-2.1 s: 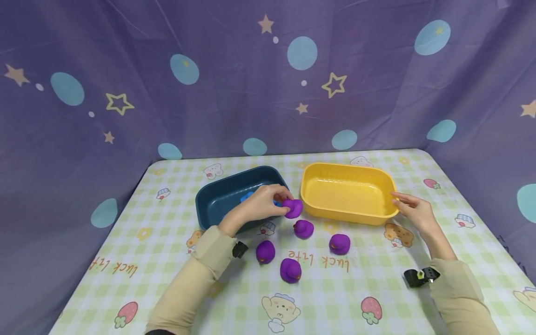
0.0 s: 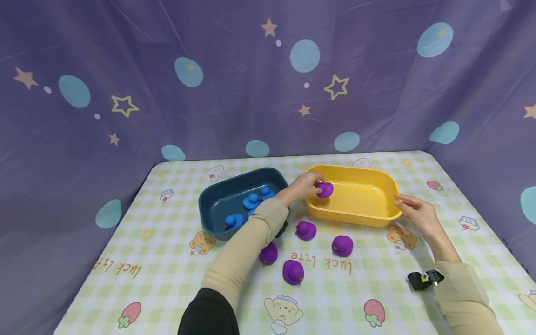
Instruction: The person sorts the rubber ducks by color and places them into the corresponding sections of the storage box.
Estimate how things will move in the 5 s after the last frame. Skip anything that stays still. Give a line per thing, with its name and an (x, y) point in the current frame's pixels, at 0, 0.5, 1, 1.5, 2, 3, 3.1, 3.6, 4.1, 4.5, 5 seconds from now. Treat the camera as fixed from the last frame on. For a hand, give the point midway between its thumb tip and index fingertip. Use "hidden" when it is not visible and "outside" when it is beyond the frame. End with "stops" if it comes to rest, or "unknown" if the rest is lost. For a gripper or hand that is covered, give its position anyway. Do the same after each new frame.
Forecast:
left hand: (318, 187) (321, 190) (323, 193) (323, 191) (322, 193) (311, 207) (310, 209) (306, 224) (302, 240) (298, 251) (295, 263)

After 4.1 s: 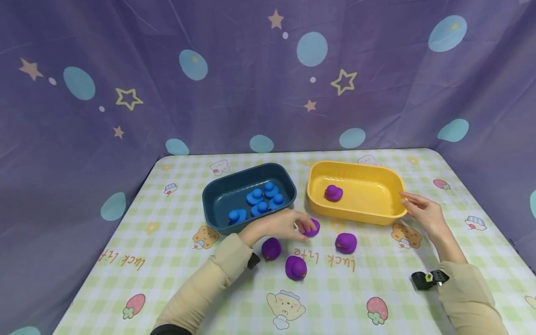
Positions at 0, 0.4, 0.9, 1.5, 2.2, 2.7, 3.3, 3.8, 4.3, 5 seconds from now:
purple rubber duck: (296, 267) (296, 267) (296, 267) (297, 268) (297, 268) (297, 267) (299, 262) (303, 255) (306, 247) (314, 234)
left hand: (306, 237) (302, 247) (299, 260) (295, 266) (294, 269) (294, 271) (297, 266) (301, 259) (305, 251) (312, 238)

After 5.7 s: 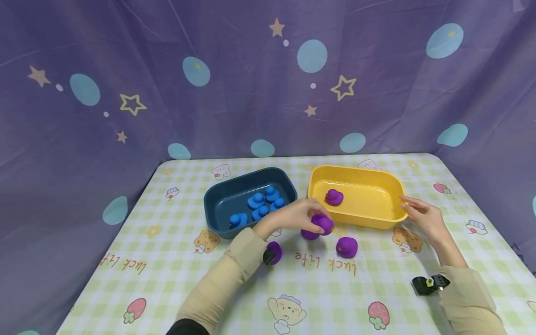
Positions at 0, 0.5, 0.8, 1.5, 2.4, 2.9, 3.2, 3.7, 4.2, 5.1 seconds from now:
purple rubber duck: (322, 223) (327, 215) (329, 209) (330, 199) (329, 200) (329, 202) stops
left hand: (321, 226) (325, 216) (326, 210) (328, 199) (327, 200) (326, 203) (325, 205) (328, 206) (326, 205) (325, 201)

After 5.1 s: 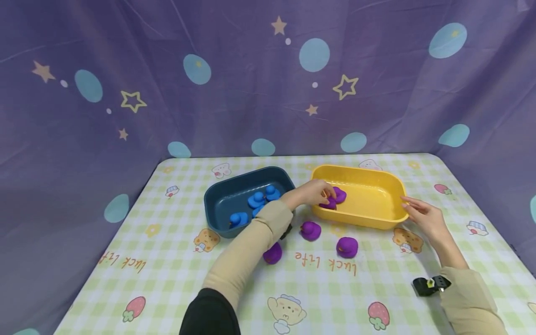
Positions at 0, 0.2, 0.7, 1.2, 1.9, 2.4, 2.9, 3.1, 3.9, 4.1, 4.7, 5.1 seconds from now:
left hand: (326, 201) (328, 200) (325, 203) (313, 212) (294, 227) (282, 238) (273, 247) (272, 249) stops

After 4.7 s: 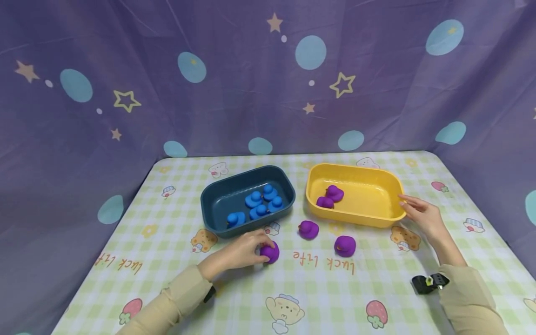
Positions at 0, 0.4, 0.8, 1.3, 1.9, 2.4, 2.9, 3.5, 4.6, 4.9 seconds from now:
purple rubber duck: (270, 251) (269, 249) (272, 245) (281, 238) (297, 226) (310, 215) (321, 207) (331, 196) (345, 195) (348, 199)
left hand: (266, 254) (266, 250) (269, 246) (278, 239) (294, 226) (305, 215) (315, 207) (327, 195) (341, 193) (343, 197)

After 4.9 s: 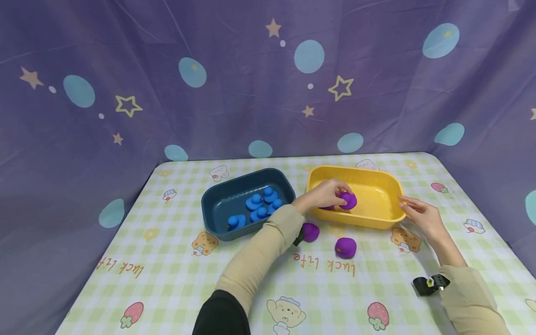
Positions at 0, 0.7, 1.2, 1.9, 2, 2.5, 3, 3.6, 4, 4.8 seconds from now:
left hand: (343, 199) (343, 205) (341, 207) (341, 203) (340, 203) (338, 203) (332, 206) (321, 216) (316, 220) (308, 229)

